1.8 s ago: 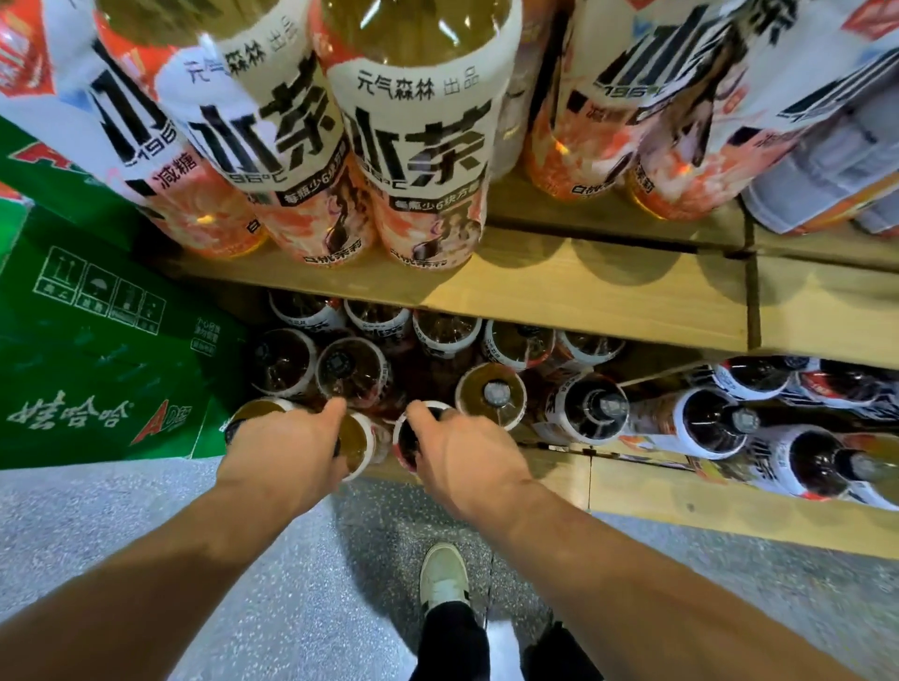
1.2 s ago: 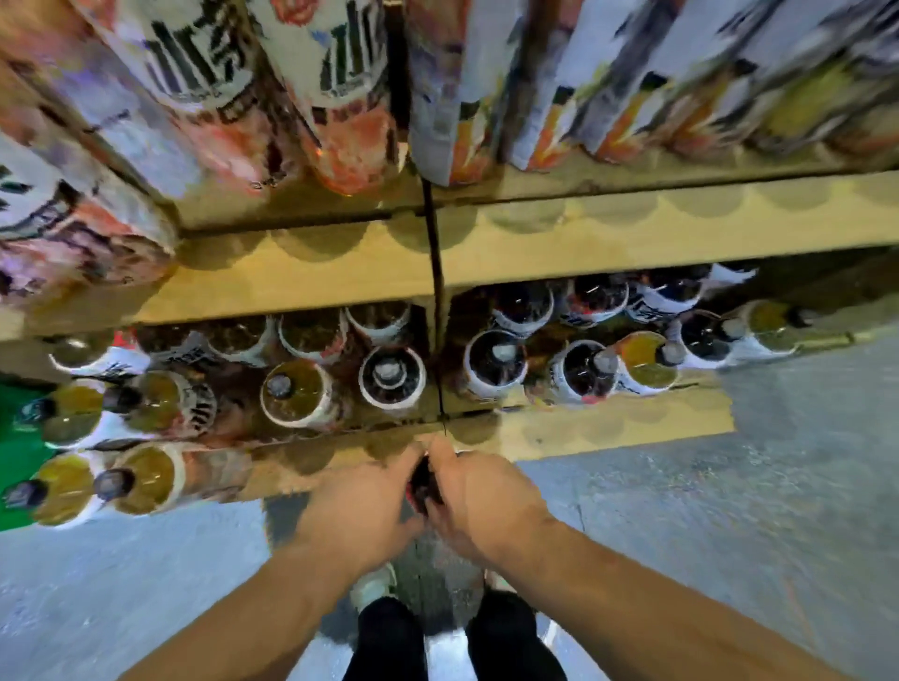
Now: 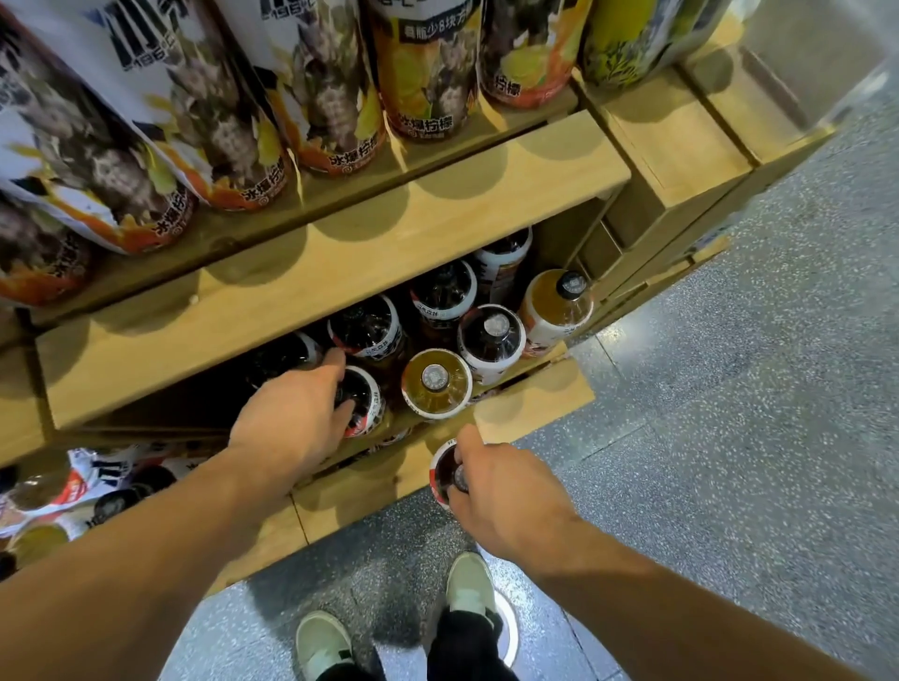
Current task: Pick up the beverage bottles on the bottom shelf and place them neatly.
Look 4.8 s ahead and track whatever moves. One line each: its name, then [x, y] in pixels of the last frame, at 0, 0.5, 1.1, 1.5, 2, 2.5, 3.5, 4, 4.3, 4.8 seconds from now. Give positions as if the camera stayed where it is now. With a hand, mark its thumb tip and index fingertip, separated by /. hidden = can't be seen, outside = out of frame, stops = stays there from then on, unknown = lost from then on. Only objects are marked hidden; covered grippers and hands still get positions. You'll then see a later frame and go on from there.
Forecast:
dark tea bottle with white label: [452, 473] [450, 456] [469, 436] [427, 390] [420, 370] stops
yellow tea bottle with white label: [435, 383] [446, 379] [419, 504] [397, 523] [344, 554] [265, 621] outside outside outside outside
left hand: [352, 393]/[338, 362] [457, 395]/[445, 366] [426, 514]/[429, 480] [409, 538]/[403, 495] [351, 571]/[338, 512] [258, 652]/[241, 587] outside outside outside outside
right hand: [447, 479]/[462, 453] [445, 464]/[453, 425] [462, 440]/[477, 415] [424, 392]/[430, 363] [418, 373]/[415, 342] [313, 634]/[277, 540] outside outside outside outside

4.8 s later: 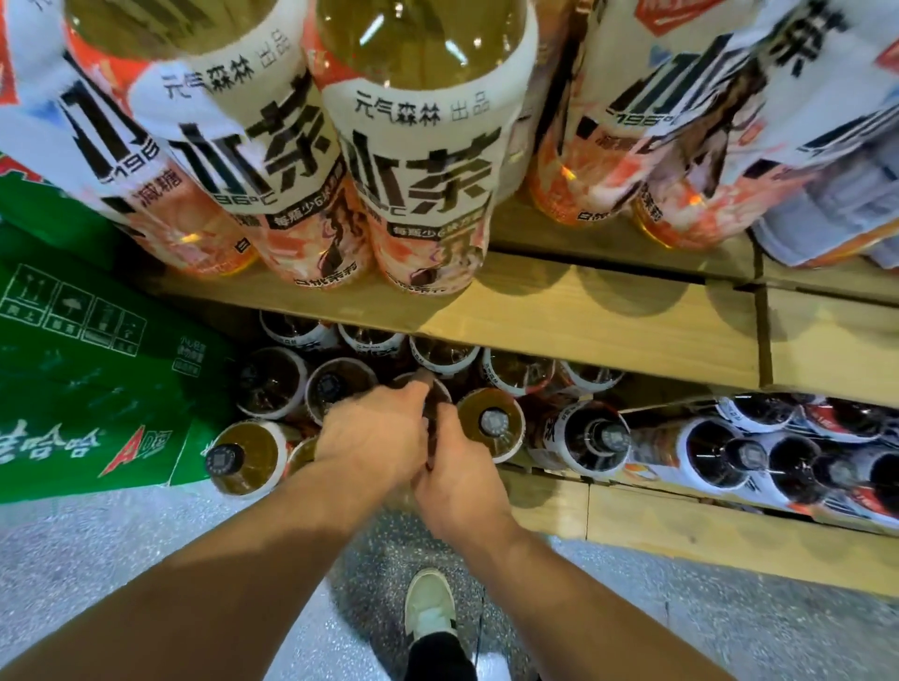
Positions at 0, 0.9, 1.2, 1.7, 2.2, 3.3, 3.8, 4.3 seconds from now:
dark tea bottle with white label: [586, 438] [572, 457] [594, 493] [699, 562] [888, 634] outside outside outside
left hand: [429, 408]/[424, 380] [599, 487]/[593, 439] [622, 528]/[619, 470] [735, 605]/[755, 551] outside outside outside outside
right hand: [414, 447]/[423, 416] [590, 474]/[603, 435] [616, 523]/[645, 485] [758, 607]/[782, 570] outside outside outside outside

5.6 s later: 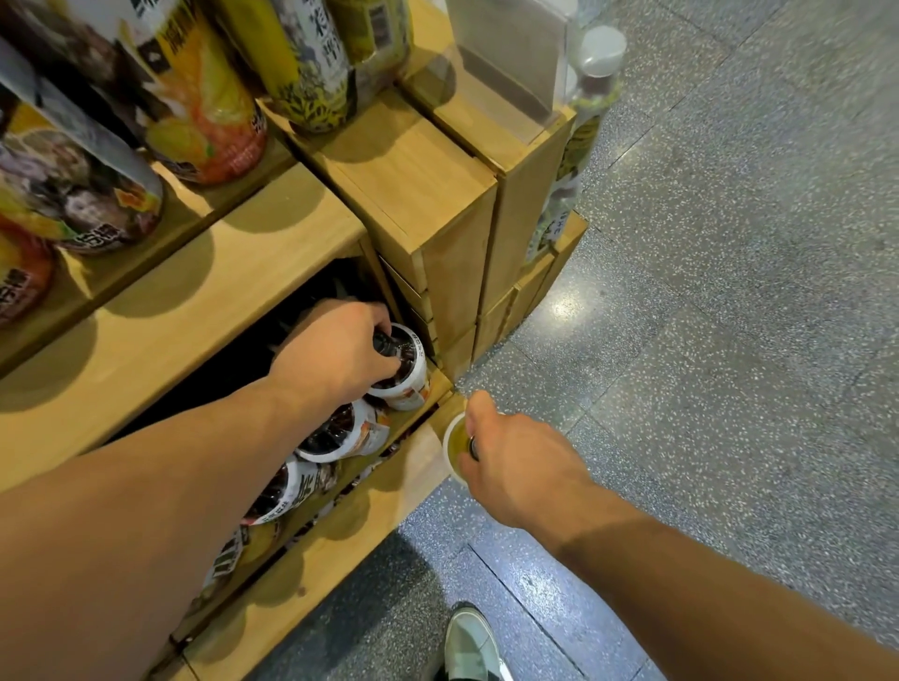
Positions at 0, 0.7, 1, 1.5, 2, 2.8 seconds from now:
yellow tea bottle with white label: [462, 448] [416, 519] [275, 632] outside outside outside
left hand: [393, 349]/[384, 335] [450, 585]/[412, 465] [306, 680]/[274, 558] outside outside outside
right hand: [461, 445]/[479, 427] [393, 518]/[416, 489] [218, 655]/[249, 599] outside outside outside

